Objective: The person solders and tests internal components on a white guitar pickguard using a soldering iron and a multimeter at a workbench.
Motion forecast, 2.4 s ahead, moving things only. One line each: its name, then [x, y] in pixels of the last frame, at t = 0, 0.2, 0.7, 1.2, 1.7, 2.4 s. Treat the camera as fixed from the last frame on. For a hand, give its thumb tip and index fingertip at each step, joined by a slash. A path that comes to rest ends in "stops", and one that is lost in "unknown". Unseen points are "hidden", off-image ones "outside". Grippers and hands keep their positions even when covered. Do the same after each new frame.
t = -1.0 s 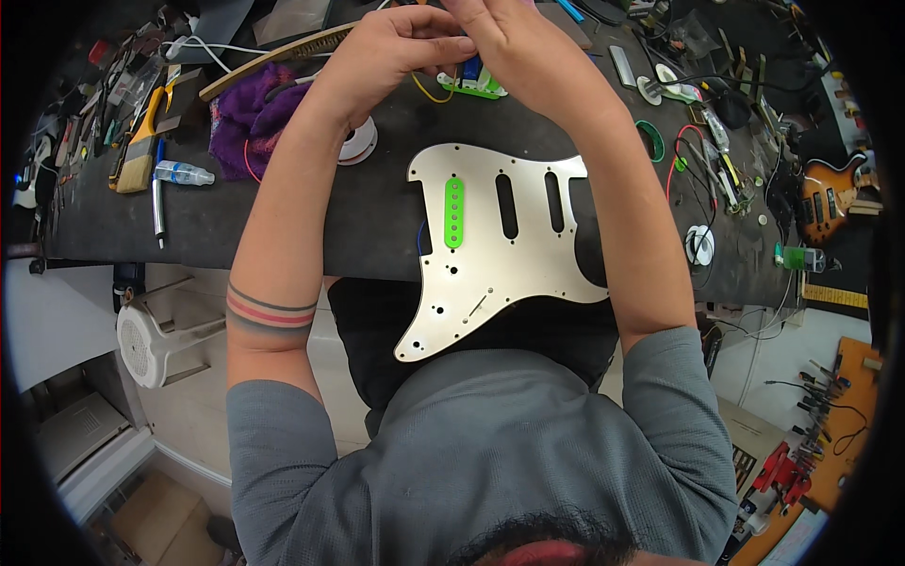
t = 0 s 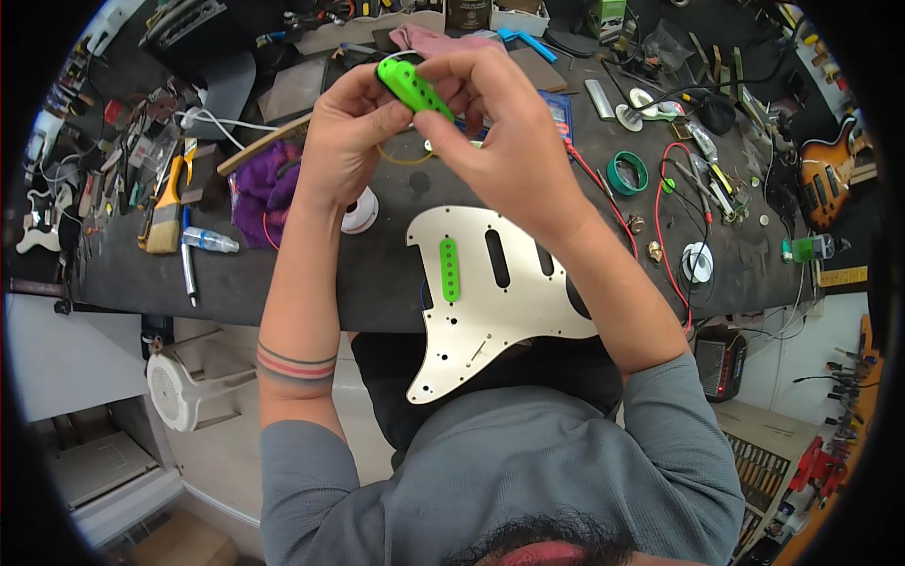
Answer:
blue guitar pickup with white lead: [400, 89] [404, 94] [415, 108] [417, 108] [363, 73] [382, 73]
green pickup cover: [414, 89] [415, 100] [420, 119] [423, 119] [470, 164] [472, 171]
green pickup cover: [455, 146] [455, 146] [455, 146] [455, 146] [455, 146] [478, 77]
left hand: [405, 107]/[406, 67] [398, 116]/[401, 75] [396, 142]/[399, 91] [404, 138]/[404, 89] [353, 81]/[354, 60] [377, 83]/[375, 60]
right hand: [430, 119]/[431, 75] [429, 128]/[429, 83] [429, 149]/[447, 107] [432, 148]/[449, 116] [483, 175]/[490, 155] [494, 82]/[465, 72]

